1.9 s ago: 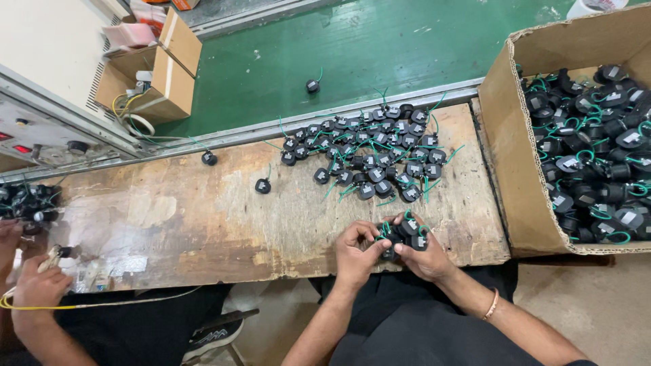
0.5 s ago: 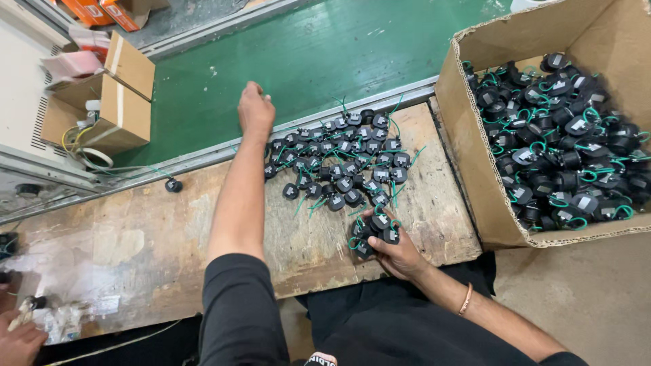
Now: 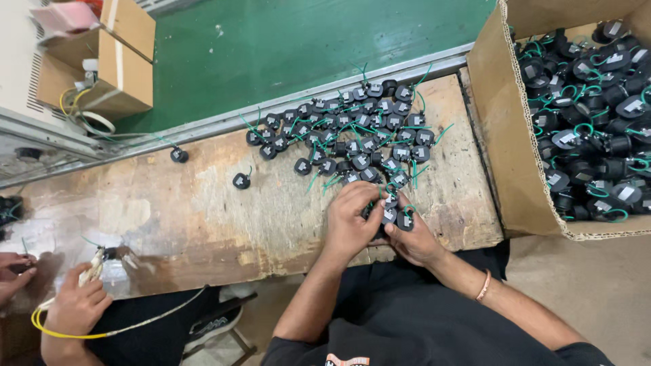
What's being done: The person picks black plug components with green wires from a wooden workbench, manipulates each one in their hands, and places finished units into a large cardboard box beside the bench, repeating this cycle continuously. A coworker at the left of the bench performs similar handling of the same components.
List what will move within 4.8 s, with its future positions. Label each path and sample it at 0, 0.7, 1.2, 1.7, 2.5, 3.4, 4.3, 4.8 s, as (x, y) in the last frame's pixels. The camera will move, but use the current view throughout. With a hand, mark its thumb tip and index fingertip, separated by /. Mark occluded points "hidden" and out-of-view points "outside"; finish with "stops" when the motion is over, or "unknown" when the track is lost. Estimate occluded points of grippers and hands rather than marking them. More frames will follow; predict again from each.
bunch of black plugs with green wires: (392, 215) (386, 236) (578, 205) outside hidden hidden hidden hidden
bunch of black plugs with green wires: (302, 166) (302, 166) (305, 184) (309, 202) (371, 246) (390, 239) (385, 238) (384, 243)
left hand: (381, 203)/(383, 194) (365, 239)/(348, 239) (314, 197)/(290, 167) (315, 197)/(310, 189) (367, 231)/(371, 227) (301, 209)/(301, 202) (367, 230)/(369, 226) (348, 234)/(339, 235)
right hand: (388, 226)/(384, 188) (374, 253)/(378, 215) (550, 227)/(583, 190) (642, 145)/outside (369, 263)/(373, 244) (375, 253)/(376, 237) (378, 253)/(371, 235) (374, 256)/(370, 239)

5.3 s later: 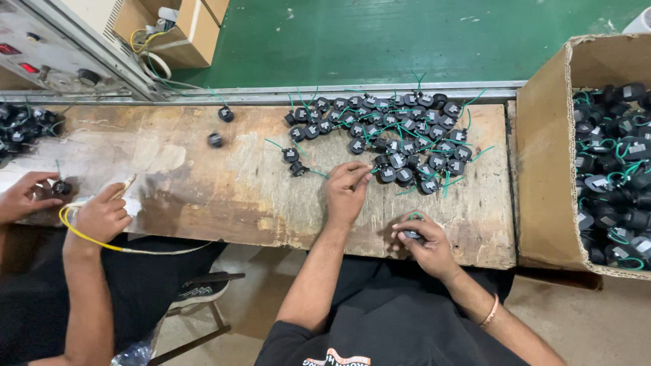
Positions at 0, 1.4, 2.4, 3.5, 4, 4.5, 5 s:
bunch of black plugs with green wires: (413, 232) (418, 240) (413, 238) (408, 248) (417, 237) (418, 221) (413, 223)
black plug with green wire: (386, 174) (386, 174) (398, 236) hidden hidden hidden hidden
black plug with green wire: (298, 169) (298, 169) (298, 169) (298, 169) (306, 180) (312, 189) (395, 226)
black plug with green wire: (291, 155) (291, 155) (291, 155) (291, 155) (312, 160) (321, 162) (321, 162)
left hand: (372, 175)/(370, 166) (372, 175)/(355, 170) (397, 226)/(401, 220) (407, 237)/(397, 225) (313, 186)/(319, 168) (308, 184)/(301, 176) (382, 213)/(381, 209)
right hand: (400, 235)/(395, 229) (393, 248)/(408, 237) (398, 249)/(399, 225) (393, 263)/(395, 236) (403, 250)/(399, 234) (415, 228)/(406, 208) (405, 233)/(401, 212)

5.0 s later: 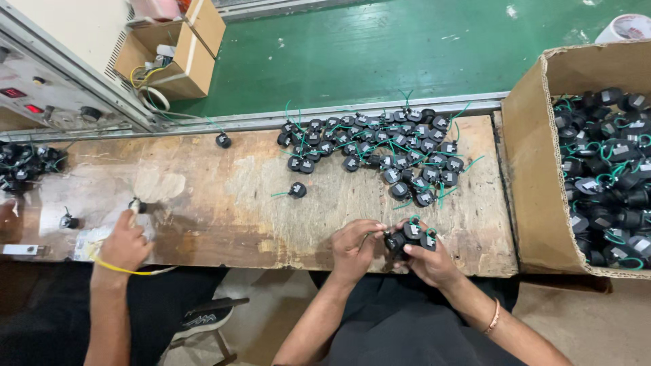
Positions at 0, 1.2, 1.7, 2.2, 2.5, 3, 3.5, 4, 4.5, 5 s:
black plug with green wire: hidden hidden (306, 199) (316, 205) (319, 209) (325, 213) (411, 249) (404, 247) hidden hidden
left hand: (380, 230)/(379, 225) (350, 227)/(343, 220) (307, 202)/(291, 186) (321, 205)/(309, 189) (325, 206)/(318, 197) (321, 209)/(319, 204) (400, 235)/(405, 227) (398, 235)/(396, 231) (399, 243)/(388, 232) (342, 191)/(332, 180)
right hand: (406, 248)/(400, 226) (399, 258)/(398, 230) (405, 257)/(400, 234) (407, 257)/(401, 233) (408, 255)/(401, 233) (407, 253)/(404, 225) (416, 241)/(412, 215) (414, 243)/(413, 217) (410, 245)/(414, 222) (407, 247)/(409, 222)

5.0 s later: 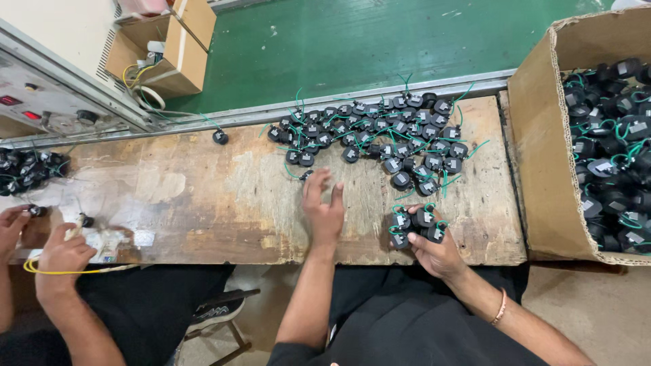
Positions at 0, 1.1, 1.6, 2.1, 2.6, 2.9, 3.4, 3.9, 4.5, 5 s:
black plug with green wire: (307, 177) (307, 177) (307, 177) (307, 177) (307, 177) (307, 177) (307, 177) (312, 190) (398, 248) (384, 254)
black plug with green wire: hidden (341, 199) (388, 227) hidden hidden hidden hidden hidden hidden hidden
left hand: (341, 184)/(330, 173) (352, 207)/(328, 183) (395, 220)/(395, 210) (396, 231)/(393, 223) (401, 233)/(402, 228) (395, 234)/(406, 224) (303, 198)/(274, 189) (304, 191)/(305, 183) (395, 229)/(400, 223) (379, 236)/(367, 230)
right hand: (410, 239)/(412, 213) (413, 231)/(410, 198) (398, 246)/(394, 208) (404, 244)/(399, 206) (399, 253)/(400, 212) (400, 252)/(402, 212) (414, 240)/(413, 203) (603, 178)/(625, 128) (385, 256)/(386, 246) (386, 262)/(381, 245)

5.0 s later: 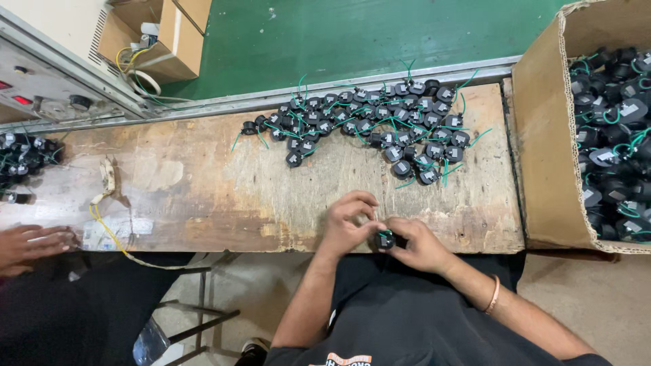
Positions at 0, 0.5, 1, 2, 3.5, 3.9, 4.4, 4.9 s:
black plug with green wire: (384, 240) (401, 231) (409, 233) hidden hidden hidden hidden hidden
black plug with green wire: (294, 159) (297, 173) (397, 226) hidden hidden hidden hidden hidden
bunch of black plugs with green wires: hidden hidden hidden hidden (398, 227) (393, 239) (395, 227) (401, 233)
left hand: (380, 222)/(367, 216) (297, 170)/(296, 164) (390, 208)/(392, 204) (320, 176)/(303, 160) (391, 210)/(367, 179) (384, 215)/(382, 198) (386, 227)/(381, 223) (346, 185)/(349, 177)
right hand: (386, 248)/(381, 231) (391, 240)/(383, 217) (392, 238)/(391, 218) (561, 190)/(550, 149) (390, 239)/(389, 215) (385, 258)/(383, 226) (386, 242)/(385, 226) (383, 242)/(387, 227)

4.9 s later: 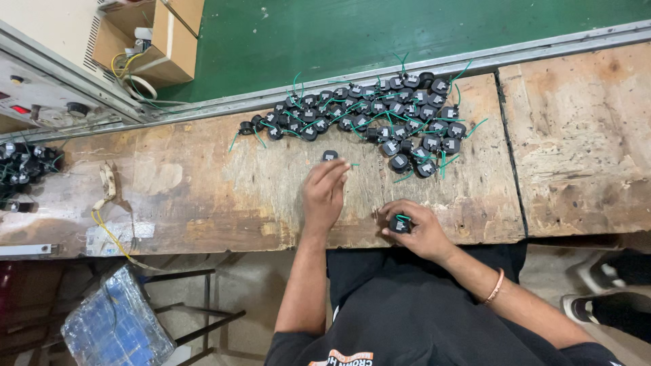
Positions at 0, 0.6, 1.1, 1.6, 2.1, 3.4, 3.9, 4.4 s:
bunch of black plugs with green wires: (401, 224) (407, 214) (407, 212) (398, 218) (403, 215) (405, 232) (427, 227) (423, 229)
black plug with green wire: (330, 157) (325, 158) (356, 191) (391, 212) hidden hidden hidden hidden
left hand: (344, 179)/(347, 171) (335, 167)/(329, 159) (361, 185)/(362, 183) (395, 217)/(387, 209) (350, 138)/(350, 119) (393, 231)/(383, 224) (359, 160)/(337, 143) (371, 172)/(366, 161)
right hand: (384, 233)/(387, 219) (392, 221)/(392, 195) (394, 226)/(395, 192) (388, 231)/(391, 215) (390, 224)/(388, 203) (390, 251)/(392, 225) (399, 233)/(413, 224) (399, 236)/(409, 227)

